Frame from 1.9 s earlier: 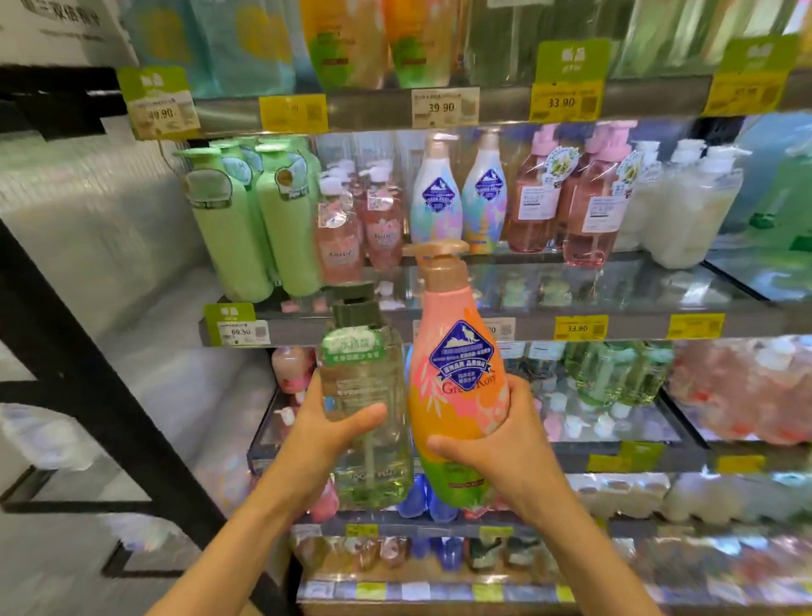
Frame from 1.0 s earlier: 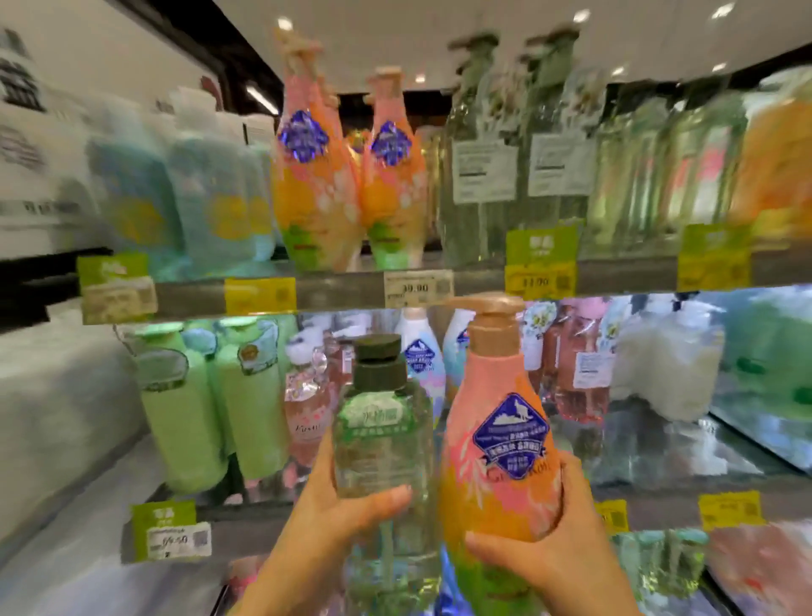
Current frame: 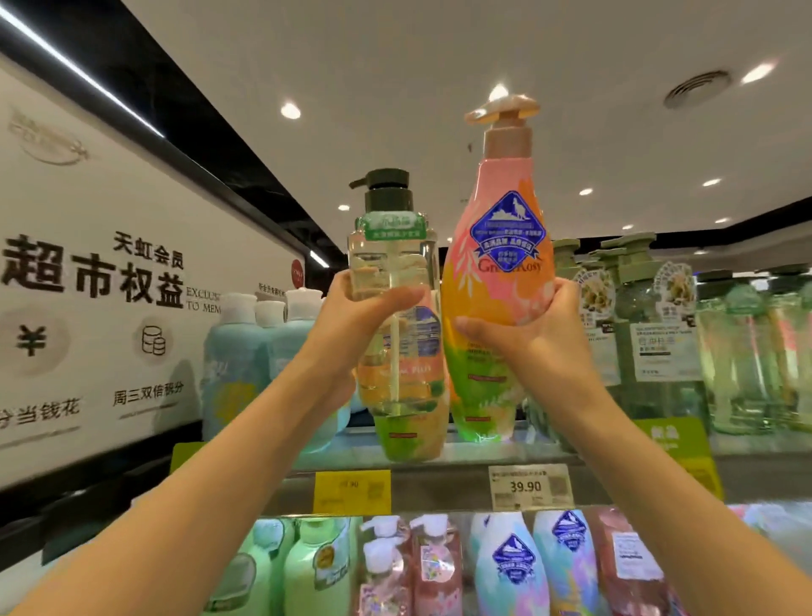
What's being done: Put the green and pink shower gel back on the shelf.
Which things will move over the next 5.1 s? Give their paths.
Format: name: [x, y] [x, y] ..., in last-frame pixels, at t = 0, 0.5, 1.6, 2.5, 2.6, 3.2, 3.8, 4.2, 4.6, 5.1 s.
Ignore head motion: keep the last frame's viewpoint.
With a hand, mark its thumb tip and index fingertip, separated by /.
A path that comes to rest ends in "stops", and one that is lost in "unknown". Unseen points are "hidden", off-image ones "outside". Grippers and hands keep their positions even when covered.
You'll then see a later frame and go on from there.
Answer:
orange, pink and green pump bottle: [497, 286] [488, 333] [489, 359] [488, 386] [488, 386] [488, 386] [488, 386] [488, 386] hidden hidden
clear green bottle with dark green pump: [396, 305] [410, 345] [412, 356] [431, 422] [426, 447] outside outside outside outside outside
left hand: [430, 292]/[397, 271] [438, 327]/[411, 300] [439, 349]/[412, 326] [458, 457]/[433, 402] [455, 488]/[428, 424] outside outside outside outside outside
right hand: [453, 321]/[519, 270] [448, 370]/[507, 330] [452, 392]/[529, 345] [420, 504]/[438, 427] [411, 540]/[431, 456] outside outside outside outside outside

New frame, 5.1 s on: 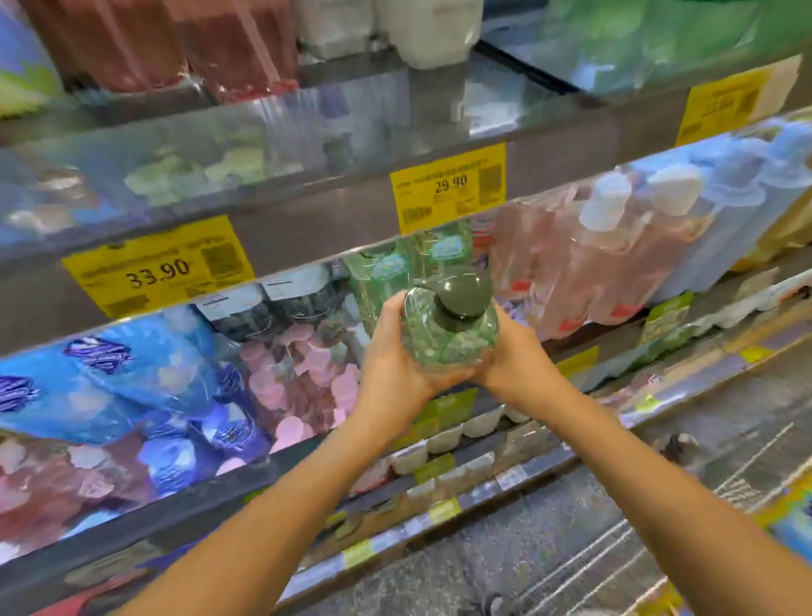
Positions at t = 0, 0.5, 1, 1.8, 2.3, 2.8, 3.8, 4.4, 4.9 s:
clear green bottle with dark green pump: [449, 326] [461, 316] [473, 293] [477, 309] stops
left hand: [490, 368]/[430, 291] [482, 368]/[442, 305] [492, 342]/[456, 314] outside/[786, 534] outside outside outside outside unknown
right hand: [438, 361]/[447, 304] [467, 375]/[466, 314] [478, 343]/[483, 305] outside unknown

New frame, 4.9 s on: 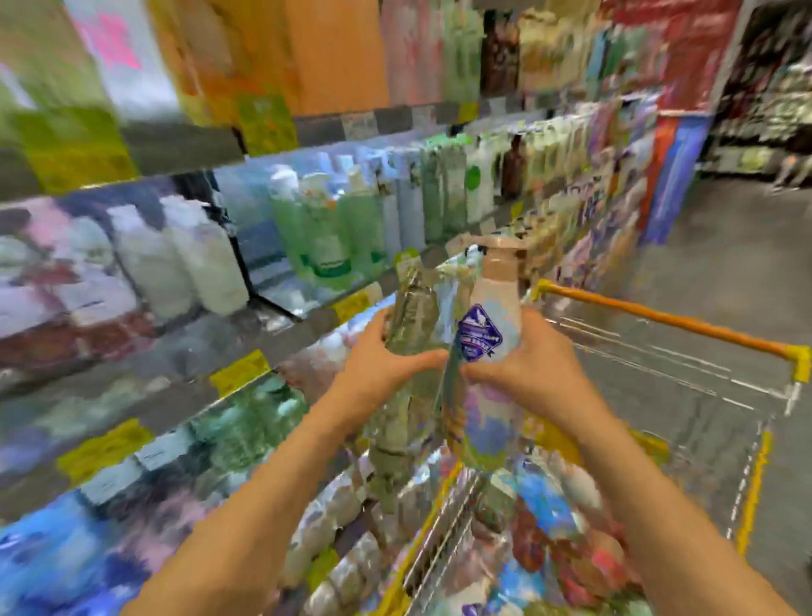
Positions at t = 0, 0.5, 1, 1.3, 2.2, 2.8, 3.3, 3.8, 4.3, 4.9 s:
grey-green bottle with olive pump and white label: [406, 375] [44, 488] outside outside outside outside outside outside outside outside
pastel pink and white bottle with blue label: [488, 358] [138, 488] outside outside outside outside outside outside outside outside
left hand: [457, 358]/[417, 317] [71, 469]/[3, 390] outside unknown
right hand: [452, 372]/[485, 332] [113, 504]/[161, 399] outside outside outside outside outside outside outside outside

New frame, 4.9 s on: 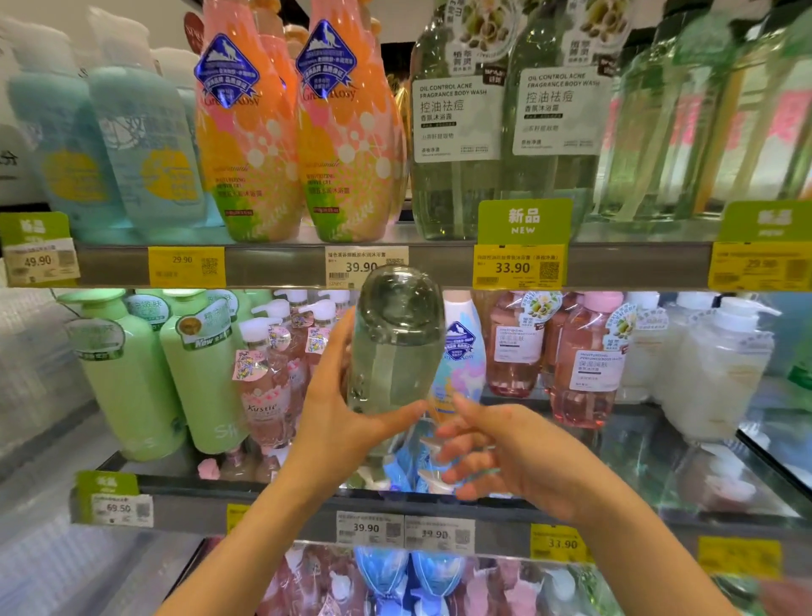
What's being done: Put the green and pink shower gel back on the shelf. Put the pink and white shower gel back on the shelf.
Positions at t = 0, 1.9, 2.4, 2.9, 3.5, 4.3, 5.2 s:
grey-green bottle with olive pump and white label: [395, 349] outside [539, 602] [525, 561] [494, 527] [493, 520] hidden
left hand: [442, 416]/[384, 313] outside outside/[522, 604] outside/[506, 572] [483, 574]/[478, 566] [482, 572]/[477, 590] unknown
right hand: [445, 401]/[436, 443] outside outside outside/[541, 583] [500, 586]/[502, 550] [513, 584]/[516, 567] unknown

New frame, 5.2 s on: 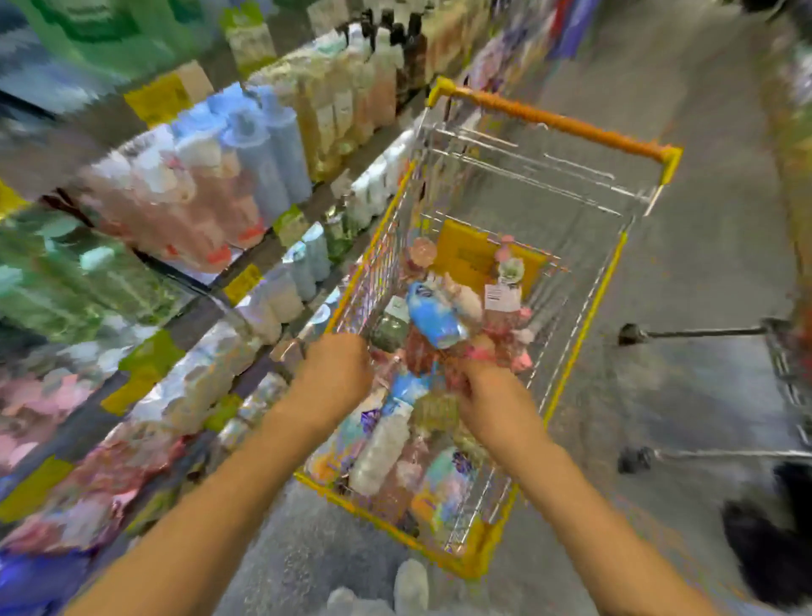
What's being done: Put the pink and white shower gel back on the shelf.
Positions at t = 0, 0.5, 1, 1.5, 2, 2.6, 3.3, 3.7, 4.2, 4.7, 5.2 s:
pastel pink and white bottle with blue label: [345, 442] [345, 442] [363, 416] [359, 421] [375, 318] outside hidden hidden hidden outside outside
milky white pump bottle: [379, 453] [379, 453] [383, 444] [385, 444] [423, 342] [5, 246] outside outside outside outside outside
left hand: [360, 357]/[355, 366] [368, 387]/[363, 390] [366, 429]/[348, 404] [373, 433]/[356, 415] [397, 342]/[377, 315] outside unknown
right hand: [456, 385]/[452, 372] [440, 395]/[436, 398] [382, 446]/[392, 439] [372, 429]/[404, 439] [412, 338]/[429, 325] outside unknown

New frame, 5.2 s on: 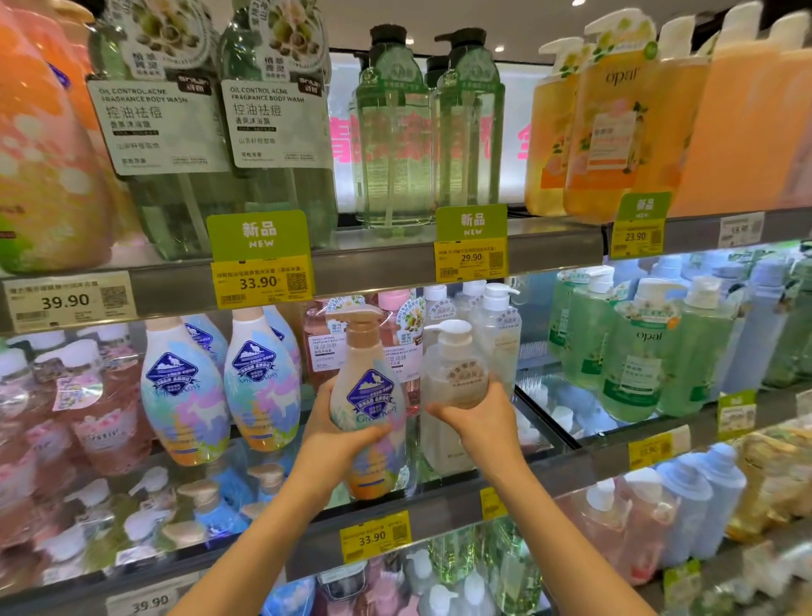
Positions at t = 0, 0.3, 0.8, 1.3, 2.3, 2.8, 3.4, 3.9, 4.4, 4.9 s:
pastel pink and white bottle with blue label: [368, 409] [368, 409] [369, 406] [368, 403] [362, 405] [222, 428] [145, 424] [156, 423] [172, 428] hidden
milky white pump bottle: [452, 400] [452, 396] [454, 367] [450, 357] [452, 354] [452, 354] [452, 354] [452, 354] [452, 354] hidden
left hand: [388, 430]/[363, 385] [387, 432]/[359, 383] [389, 432]/[360, 382] [384, 436]/[361, 387] [381, 457]/[348, 405] [233, 483]/[214, 435] [156, 475]/[142, 436] [171, 471]/[152, 435] [263, 496]/[255, 494] outside
right hand: [422, 407]/[464, 377] [431, 447]/[480, 419] [443, 403]/[476, 386] [440, 393]/[472, 380] [374, 477]/[388, 445] [248, 495]/[269, 461] [167, 492]/[199, 462] [186, 489]/[205, 462] [373, 495]/[368, 494] outside

